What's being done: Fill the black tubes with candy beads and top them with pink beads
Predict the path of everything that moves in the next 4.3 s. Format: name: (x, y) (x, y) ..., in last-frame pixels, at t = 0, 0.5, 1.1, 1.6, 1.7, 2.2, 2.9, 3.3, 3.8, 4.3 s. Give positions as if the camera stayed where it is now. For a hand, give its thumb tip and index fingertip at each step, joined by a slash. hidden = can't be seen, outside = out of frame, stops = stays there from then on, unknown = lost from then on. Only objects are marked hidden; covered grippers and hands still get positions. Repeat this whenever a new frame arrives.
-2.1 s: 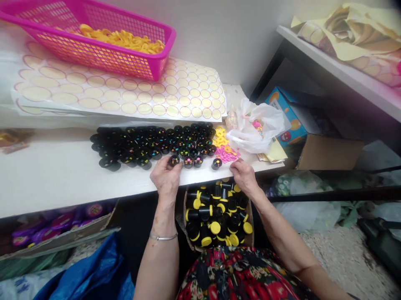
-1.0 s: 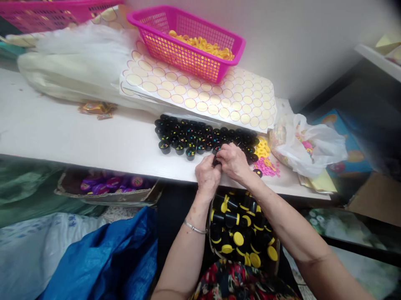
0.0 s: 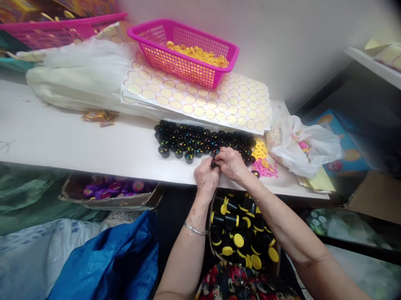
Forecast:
left hand: (217, 166)/(217, 162) (217, 165)/(217, 162) (220, 163)/(216, 159) (221, 162)/(214, 156) (220, 162)/(213, 155) (220, 163)/(212, 154) (220, 163)/(213, 155) stops
right hand: (218, 161)/(215, 165) (217, 160)/(215, 164) (270, 177)/(265, 176) (265, 173)/(261, 174) (265, 173)/(261, 174) (265, 179)/(261, 180) (266, 178)/(265, 182) (267, 177)/(262, 178) (256, 156)/(252, 160) (257, 159)/(254, 163)

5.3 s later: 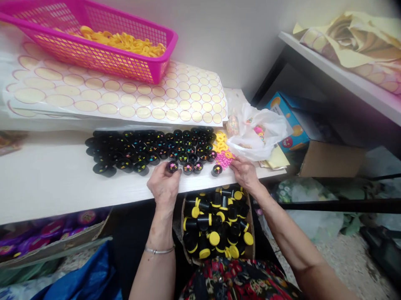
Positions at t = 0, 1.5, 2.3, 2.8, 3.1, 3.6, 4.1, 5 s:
right hand: (232, 166)/(229, 170) (232, 170)/(232, 173) (206, 154)/(204, 160) (203, 156)/(206, 161) (204, 155)/(205, 161) (203, 155)/(205, 161) (204, 156)/(205, 161) (242, 168)/(239, 168)

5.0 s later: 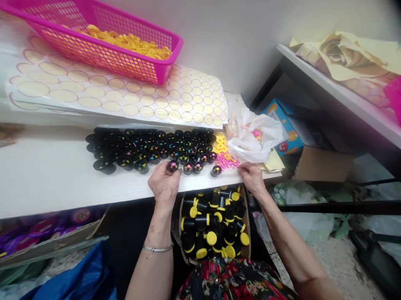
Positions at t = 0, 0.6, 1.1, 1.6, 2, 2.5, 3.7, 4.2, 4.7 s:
right hand: (240, 170)/(237, 169) (231, 170)/(230, 173) (231, 171)/(229, 173) (194, 157)/(194, 161) (193, 157)/(194, 163) (193, 158)/(195, 165) (240, 166)/(237, 166) (238, 168)/(235, 170) (236, 175)/(234, 177)

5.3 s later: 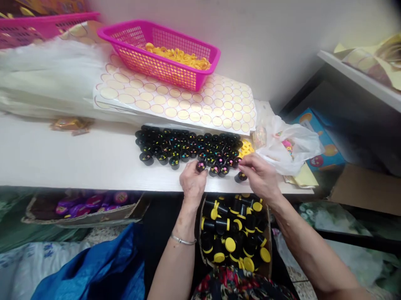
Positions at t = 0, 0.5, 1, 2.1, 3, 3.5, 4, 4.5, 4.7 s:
right hand: (241, 166)/(239, 169) (213, 158)/(213, 161) (211, 158)/(212, 162) (270, 179)/(268, 176) (266, 175)/(267, 180) (265, 175)/(262, 178) (246, 158)/(245, 162) (235, 152)/(236, 155) (235, 152)/(235, 155)

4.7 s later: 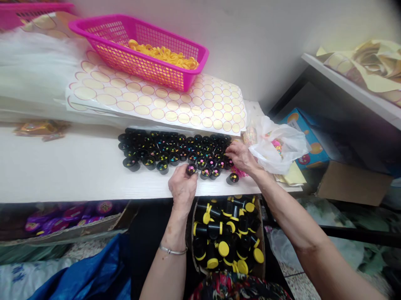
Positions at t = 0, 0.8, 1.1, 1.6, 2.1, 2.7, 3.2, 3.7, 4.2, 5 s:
right hand: (226, 154)/(226, 157) (229, 153)/(229, 155) (228, 154)/(228, 156) (227, 153)/(227, 158) (226, 154)/(225, 158) (258, 169)/(256, 170) (254, 173)/(250, 172) (254, 170)/(251, 168) (256, 174)/(261, 181) (229, 155)/(226, 159)

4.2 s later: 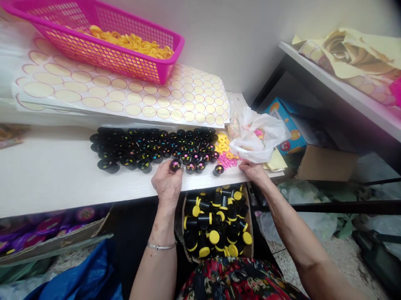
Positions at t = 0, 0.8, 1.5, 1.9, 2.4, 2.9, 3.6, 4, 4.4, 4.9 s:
right hand: (241, 164)/(246, 170) (212, 148)/(209, 152) (201, 148)/(204, 153) (205, 143)/(203, 147) (203, 147)/(203, 152) (205, 150)/(206, 154) (202, 149)/(203, 154) (230, 151)/(230, 155) (238, 166)/(236, 167) (236, 168)/(236, 173)

